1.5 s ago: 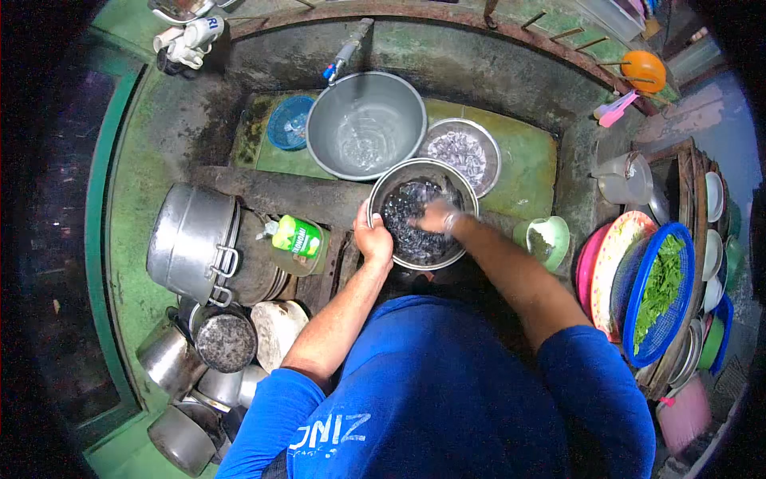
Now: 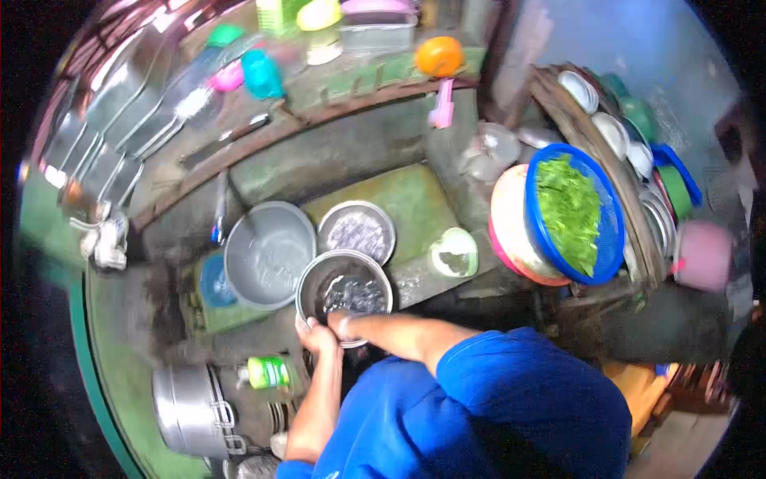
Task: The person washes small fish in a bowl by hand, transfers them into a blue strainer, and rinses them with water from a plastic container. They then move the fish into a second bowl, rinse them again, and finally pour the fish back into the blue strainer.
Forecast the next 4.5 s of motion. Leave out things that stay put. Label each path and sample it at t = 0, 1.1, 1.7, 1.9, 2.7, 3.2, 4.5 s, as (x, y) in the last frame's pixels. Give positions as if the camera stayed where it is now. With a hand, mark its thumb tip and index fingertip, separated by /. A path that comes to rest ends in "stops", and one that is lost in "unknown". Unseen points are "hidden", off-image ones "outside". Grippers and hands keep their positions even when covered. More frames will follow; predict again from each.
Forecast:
deep steel bowl: (343, 298) (353, 295) (353, 294) (353, 295) (355, 297) (354, 294) (360, 296)
left hand: (310, 317)/(299, 307) (328, 314)/(343, 308) (326, 310)/(311, 290) (319, 311)/(307, 295) (323, 311)/(312, 297) (321, 311)/(310, 296) (324, 306)/(315, 291)
right hand: (331, 328)/(336, 327) (338, 327)/(345, 321) (344, 298)/(357, 288) (326, 316)/(336, 313) (347, 295)/(357, 284) (340, 321)/(347, 318) (354, 323)/(361, 319)

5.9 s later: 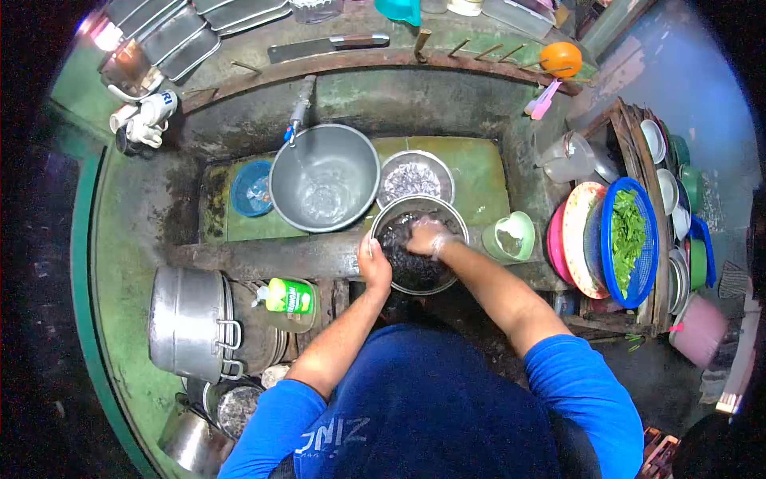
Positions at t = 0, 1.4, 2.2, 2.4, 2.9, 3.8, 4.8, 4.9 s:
deep steel bowl: (419, 244) (424, 240) (424, 243) (422, 242) (421, 238) (423, 237) (454, 164) (459, 158)
left hand: (373, 237)/(373, 227) (375, 238)/(375, 229) (376, 233)/(375, 225) (375, 234)/(373, 224) (378, 235)/(378, 225) (390, 248)/(380, 229) (423, 176)/(411, 170) (422, 180)/(412, 176)
right hand: (406, 241)/(414, 233) (381, 258)/(384, 253) (410, 237)/(406, 226) (392, 242)/(392, 238) (412, 259)/(415, 257) (427, 234)/(427, 229) (496, 158)/(495, 155) (498, 161)/(501, 159)

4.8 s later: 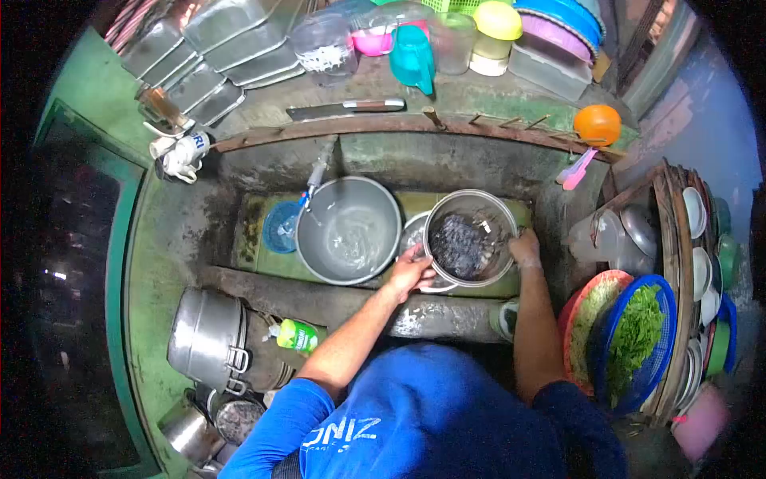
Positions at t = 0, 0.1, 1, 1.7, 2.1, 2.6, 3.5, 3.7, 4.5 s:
deep steel bowl: (470, 238) (482, 226) (508, 230) stops
light blue plastic strainer: hidden hidden hidden hidden hidden hidden (590, 12) (580, 16) outside
left hand: (430, 255)/(423, 243) (429, 258)/(424, 249) (333, 233)/(339, 237) (332, 243)/(338, 245) (407, 224)/(413, 227) (351, 268)/(346, 243) (568, 17)/(567, 10) (568, 12)/(570, 6) outside
right hand: (514, 236)/(516, 231) (520, 235)/(524, 232) (488, 239)/(476, 240) (446, 220)/(442, 227) (441, 236)/(435, 237) (441, 227)/(440, 234) (598, 16)/(590, 4) (596, 8)/outside outside

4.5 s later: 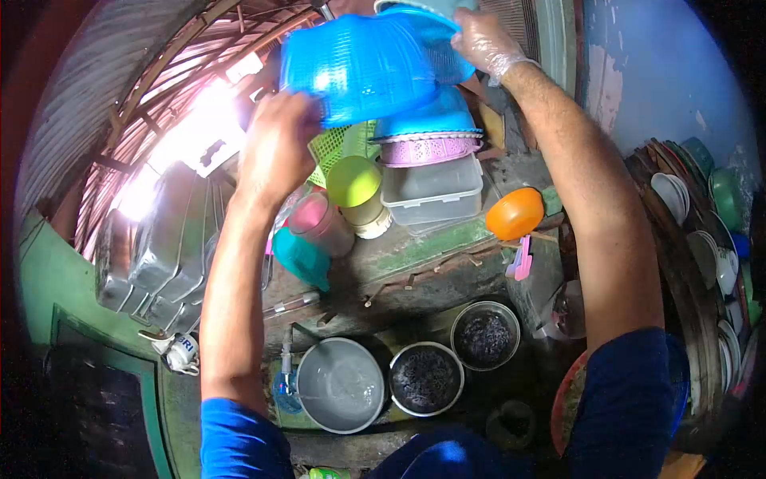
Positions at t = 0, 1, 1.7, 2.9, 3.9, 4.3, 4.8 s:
deep steel bowl: (485, 335) (485, 335) (491, 330) (406, 433) (421, 434) stops
light blue plastic strainer: (357, 72) (334, 405) (339, 394) stops
grey-blue scalloped basket with nested blue strainer: (429, 17) hidden hidden hidden hidden hidden (423, 83)
left hand: (305, 127)/(310, 114) (307, 433)/(311, 433) (338, 436)/(332, 430) (391, 457)/(381, 435) (406, 462)/(387, 441) (412, 457)/(410, 442) (407, 456)/(408, 442)
right hand: (456, 33)/(458, 22) (389, 307)/(399, 304) (470, 363)/(478, 361) (412, 465)/(422, 452) (417, 438)/(412, 411) (403, 436)/(406, 428) (422, 445)/(427, 432)

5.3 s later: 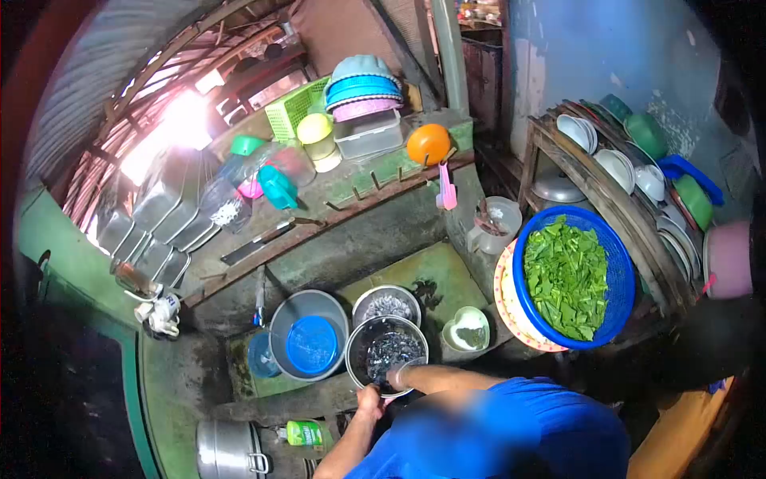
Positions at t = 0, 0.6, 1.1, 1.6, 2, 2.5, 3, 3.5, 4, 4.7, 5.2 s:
deep steel bowl: (387, 356) (386, 354) (392, 355) (395, 361) (389, 358) (391, 355) (354, 364) (345, 364) (373, 309) (397, 299) (404, 293)
shallow steel bowl of pale fish: (385, 305) (385, 305) (385, 305) (385, 305) (385, 305) (385, 305) (385, 305) (403, 321) (429, 270) (434, 263) (434, 263)
left hand: (377, 384)/(377, 381) (376, 379)/(384, 375) (364, 373)/(367, 370) (371, 376)/(366, 368) (363, 370)/(370, 366) (363, 369)/(370, 367) (341, 386)/(347, 384) (338, 387)/(342, 388) (362, 331)/(356, 323) (319, 341)/(332, 346) (296, 348)/(289, 355)
right hand: (396, 383)/(396, 379) (391, 366)/(391, 342) (384, 387)/(394, 381) (391, 351)/(405, 345) (378, 371)/(388, 366) (371, 375)/(385, 373) (350, 308)/(355, 318) (425, 296)/(430, 300) (435, 263)/(448, 262) (418, 296)/(421, 303) (429, 306)/(428, 313)

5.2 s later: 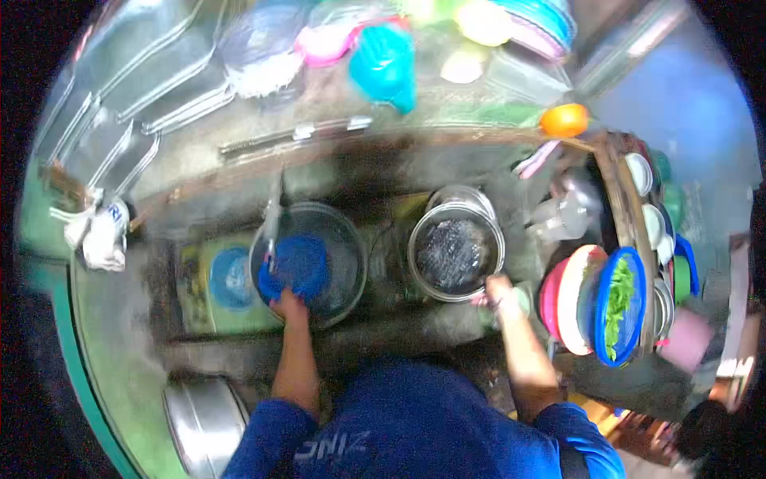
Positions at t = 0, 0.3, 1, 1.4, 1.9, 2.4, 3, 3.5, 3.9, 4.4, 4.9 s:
deep steel bowl: (456, 251) (448, 252) (485, 260) (487, 267) (482, 261) (470, 244) (440, 247) (460, 236) (467, 240) hidden hidden
light blue plastic strainer: (294, 268) (318, 265) (385, 266) (369, 268) (397, 266) (430, 277) (412, 275) (401, 269) (385, 269) (413, 281) (417, 268)
left hand: (289, 282)/(273, 287) (306, 287)/(281, 275) (380, 286)/(385, 256) (360, 283)/(357, 254) (399, 288)/(386, 272) (409, 293)/(398, 271) (389, 286)/(378, 258) (380, 283)/(367, 257) (349, 294)/(338, 260) (374, 291)/(363, 267) (390, 282)/(382, 263)
right hand: (485, 277)/(477, 283) (478, 278)/(473, 282) (502, 285)/(494, 290) (498, 290)/(491, 296) (495, 281)/(488, 288) (495, 263)/(520, 229) (477, 271)/(487, 236) (486, 257)/(492, 241) (481, 268)/(472, 268) (439, 280)/(432, 282) (448, 273)/(450, 269)

